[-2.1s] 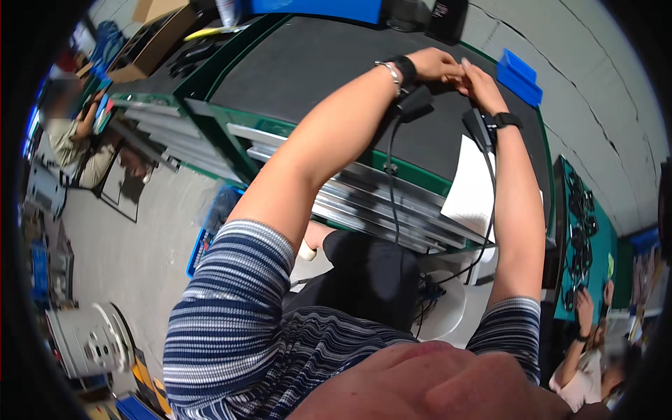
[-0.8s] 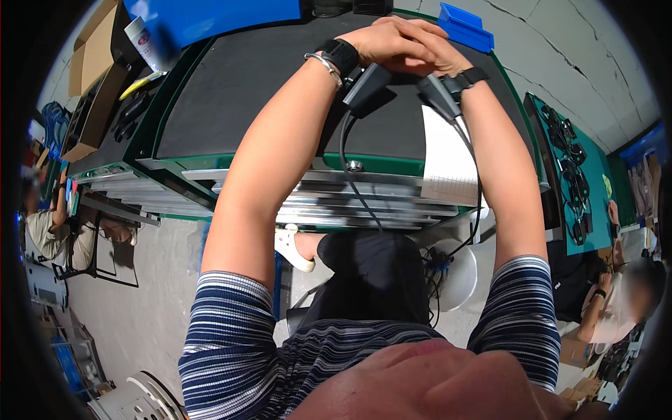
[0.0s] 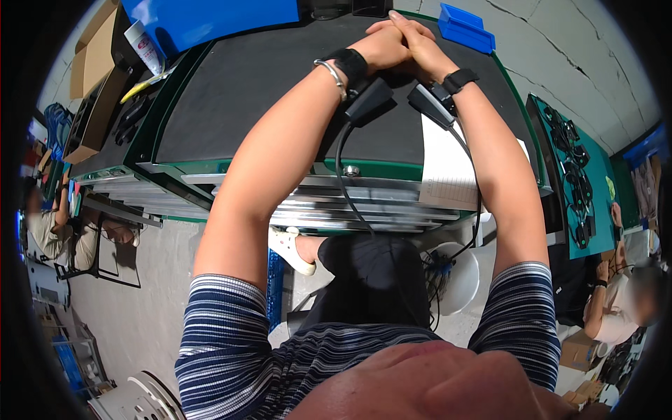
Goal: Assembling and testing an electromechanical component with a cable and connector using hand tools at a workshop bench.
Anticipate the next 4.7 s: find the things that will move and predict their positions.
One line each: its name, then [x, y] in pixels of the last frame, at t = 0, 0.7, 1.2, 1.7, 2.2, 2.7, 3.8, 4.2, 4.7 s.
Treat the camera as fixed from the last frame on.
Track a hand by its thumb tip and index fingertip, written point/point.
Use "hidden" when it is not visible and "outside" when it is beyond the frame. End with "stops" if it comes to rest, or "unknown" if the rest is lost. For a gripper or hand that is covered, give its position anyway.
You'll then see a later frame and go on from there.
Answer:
coiled silver cable with blue connector: hidden hidden hidden hidden hidden [223, 280] [108, 201] outside [399, 19]
left hand: [419, 56]/[432, 43] [424, 48]/[434, 35] [421, 51]/[425, 38] [397, 36]/[388, 25] [395, 30]/[389, 20] [223, 279]/[222, 281] [126, 227]/[130, 214] [357, 2]/[355, 4] [395, 20]/outside
right hand: [395, 17]/[370, 34] [395, 17]/[372, 31] [398, 13]/[371, 23] [399, 18]/[378, 26] [403, 15]/[391, 23] [398, 31]/[388, 32] [388, 39]/[381, 42] [427, 12]/[380, 13] [415, 3]/[381, 11]

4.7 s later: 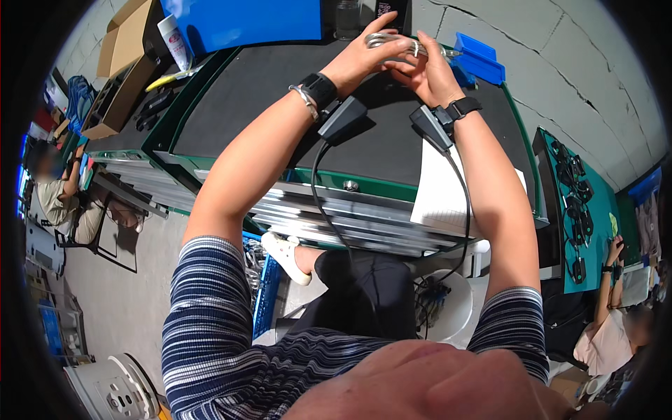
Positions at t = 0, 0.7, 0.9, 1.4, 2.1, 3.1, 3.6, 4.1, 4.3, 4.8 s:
coiled silver cable with blue connector: [412, 46] [409, 52] [411, 52] [414, 55] [414, 59] [418, 69] [437, 72] [434, 77] [434, 74] [431, 71]
left hand: [406, 47]/[392, 21] [420, 68]/[430, 61] [411, 76]/[427, 68] [415, 72]/[425, 68] [409, 45]/[438, 63] [414, 55]/[426, 65] [423, 76]/[432, 75] [420, 86]/[432, 76] [424, 91]/[434, 75] [424, 84]/[432, 77]
right hand: [428, 32]/[397, 37] [412, 37]/[374, 47] [411, 39]/[383, 54] [408, 42]/[380, 55] [418, 52]/[391, 59] [394, 71]/[383, 65] [396, 90]/[394, 82] [392, 97]/[391, 87] [397, 97]/[393, 86] [395, 91]/[395, 83]

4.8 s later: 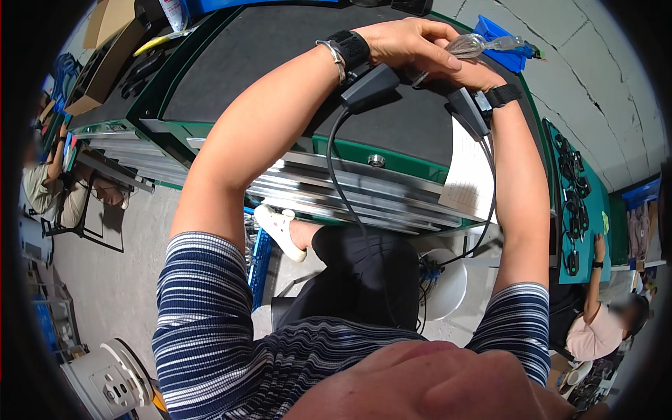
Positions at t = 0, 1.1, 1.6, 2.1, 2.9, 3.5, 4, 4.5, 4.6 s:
coiled silver cable with blue connector: [462, 48] [443, 41] [436, 43] [438, 48] [428, 41] [424, 36] stops
left hand: [459, 61]/[462, 55] [453, 33]/[460, 39] [448, 28]/[454, 44] [444, 9]/[465, 39] [443, 15]/[454, 41] outside/[462, 36] [433, 2]/[461, 38] stops
right hand: [421, 64]/[419, 55] [418, 53]/[407, 49] [420, 55]/[411, 53] [430, 38]/[410, 36] [413, 46]/[402, 41] [426, 33]/[404, 40] [420, 40]/[408, 43] stops

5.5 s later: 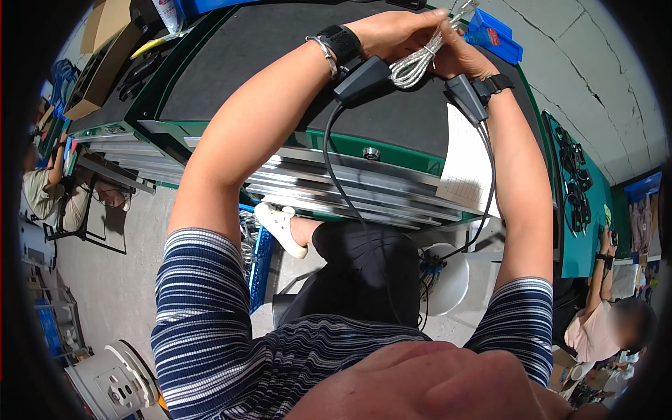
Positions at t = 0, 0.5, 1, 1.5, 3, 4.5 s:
coiled silver cable with blue connector: [435, 44] [441, 38] [439, 34] [449, 22] outside [419, 15]
left hand: [441, 21]/[448, 40] [459, 35]/[468, 35] [450, 18]/[460, 37] outside [414, 1]/outside [416, 37]/[405, 17]
right hand: [448, 18]/[409, 31] [425, 43]/[416, 39] [419, 43]/[407, 37] [430, 22]/[426, 9] outside [465, 13]/[454, 22]

